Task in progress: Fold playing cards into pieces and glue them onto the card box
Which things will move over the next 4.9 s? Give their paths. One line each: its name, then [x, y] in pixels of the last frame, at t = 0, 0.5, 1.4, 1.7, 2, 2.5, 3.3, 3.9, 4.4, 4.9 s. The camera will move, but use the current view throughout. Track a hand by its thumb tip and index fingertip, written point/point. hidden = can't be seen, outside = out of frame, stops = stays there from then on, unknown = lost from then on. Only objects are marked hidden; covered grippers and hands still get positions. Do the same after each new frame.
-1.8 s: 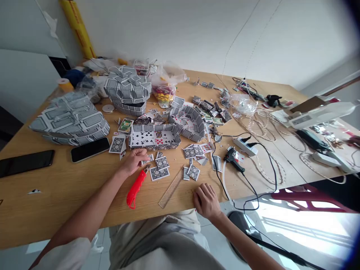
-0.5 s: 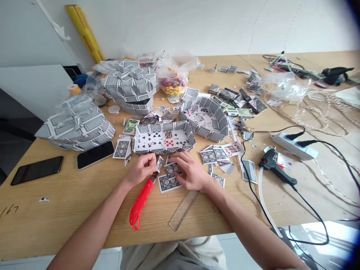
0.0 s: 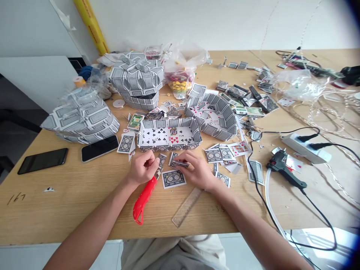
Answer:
red diamond playing card with patterned back: [126, 143] [126, 143] [126, 143] [126, 143] [126, 143] [126, 143] [126, 143] [128, 139] [125, 138] [161, 163]
folded patterned card piece: [179, 161] [175, 164] [146, 127] [146, 128] [145, 128] [145, 128] [179, 160] stops
left hand: [159, 162]/[148, 168] [171, 165]/[168, 172] [140, 143]/[141, 130] [139, 144]/[141, 130] [139, 143]/[141, 130] [140, 143]/[141, 130] [133, 142]/[121, 139] [133, 143]/[123, 141] [130, 138]/[122, 136] [160, 163]/[167, 153]
right hand: [177, 166]/[175, 162] [172, 169]/[174, 167] [146, 128]/[152, 127] [148, 126]/[151, 124] [146, 124]/[149, 123] [143, 124]/[148, 123] [179, 160]/[179, 153] stops

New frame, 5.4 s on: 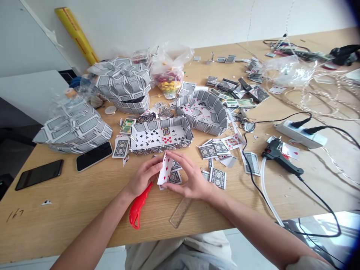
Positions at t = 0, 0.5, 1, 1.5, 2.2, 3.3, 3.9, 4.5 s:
red diamond playing card with patterned back: [165, 170] [167, 158] [163, 160] [164, 164] [163, 165] [163, 169] [164, 166] [165, 165]
left hand: [162, 164]/[171, 160] [164, 170]/[166, 154] [167, 166]/[165, 160] [165, 162]/[166, 163] [164, 162]/[164, 166] [166, 165]/[165, 168] [163, 161]/[161, 163] [163, 160]/[162, 165]
right hand: [163, 188]/[166, 153] [167, 177]/[167, 160] [168, 170]/[167, 157] [168, 168]/[169, 160] [168, 170]/[169, 161] [167, 172]/[167, 163] [169, 165]/[169, 158] [170, 164]/[169, 157]

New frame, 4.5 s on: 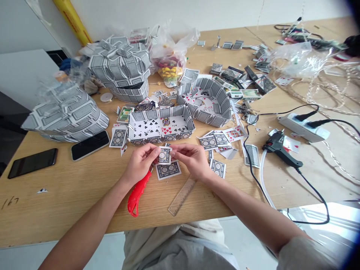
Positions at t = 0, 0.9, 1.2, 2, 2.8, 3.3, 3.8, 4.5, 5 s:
red diamond playing card with patterned back: [164, 155] [168, 150] [167, 151] [165, 152] [161, 151] [164, 154] [155, 151] [155, 153] [155, 154]
folded patterned card piece: [175, 157] [175, 157] [175, 157] [175, 157] [175, 157] [175, 157] [168, 157] stops
left hand: [163, 150]/[161, 155] [163, 152]/[160, 158] [162, 153]/[159, 159] [160, 151]/[158, 157] [164, 155]/[160, 145] [164, 161]/[160, 147] [153, 153]/[151, 145] stops
right hand: [170, 154]/[169, 147] [173, 149]/[173, 143] [172, 151]/[174, 146] [171, 154]/[174, 149] [169, 160]/[167, 160] [169, 164]/[166, 146] [170, 166]/[164, 148] stops

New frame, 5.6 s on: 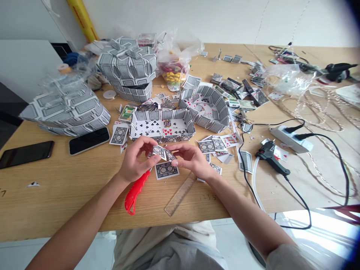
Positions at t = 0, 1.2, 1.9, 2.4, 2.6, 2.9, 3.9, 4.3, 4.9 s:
red diamond playing card with patterned back: [160, 152] [161, 150] [160, 150] [162, 149] [161, 148] [162, 149] [163, 150] [162, 155] [167, 162]
left hand: [159, 156]/[157, 146] [162, 153]/[158, 147] [162, 150]/[157, 148] [162, 151]/[158, 148] [162, 150]/[159, 148] [163, 151]/[161, 148] [162, 154]/[161, 149] [162, 155]/[162, 144] [167, 163]/[154, 170]
right hand: [171, 165]/[168, 149] [170, 160]/[169, 153] [171, 157]/[168, 151] [170, 158]/[170, 151] [172, 155]/[170, 149] [172, 154]/[170, 149] [172, 158]/[171, 150] [173, 167]/[171, 151] [172, 150]/[170, 155]

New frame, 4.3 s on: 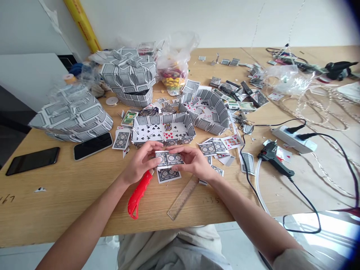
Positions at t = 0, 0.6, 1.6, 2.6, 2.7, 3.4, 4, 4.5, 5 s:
red diamond playing card with patterned back: [163, 158] [168, 166] [170, 166] [169, 167] [170, 168] [173, 166] stops
left hand: [162, 159]/[163, 147] [169, 166]/[155, 173] [170, 164]/[161, 173] [172, 170]/[161, 174] [172, 175]/[161, 175] [174, 176]/[169, 173] stops
right hand: [174, 170]/[172, 154] [172, 153]/[171, 158] [173, 153]/[178, 160] [170, 154]/[174, 163] stops

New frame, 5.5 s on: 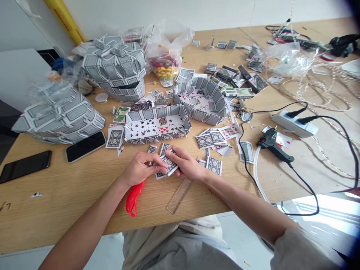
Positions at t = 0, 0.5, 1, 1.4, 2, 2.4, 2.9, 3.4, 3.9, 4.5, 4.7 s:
red diamond playing card with patterned back: [168, 161] [169, 162] [167, 163] [165, 163] [167, 157] [168, 154] [164, 154] [165, 158] stops
left hand: [169, 170]/[167, 169] [170, 170]/[166, 167] [168, 165]/[166, 164] [165, 160]/[166, 161] [160, 153]/[162, 148] [167, 166]/[165, 145] [164, 163]/[162, 143] [165, 167]/[166, 147] [164, 167]/[164, 148] stops
right hand: [164, 151]/[167, 160] [163, 154]/[165, 161] [163, 153]/[165, 160] [162, 152]/[165, 159] [168, 145]/[169, 153] [168, 148]/[170, 149] [167, 149]/[167, 145] [165, 155]/[167, 150] stops

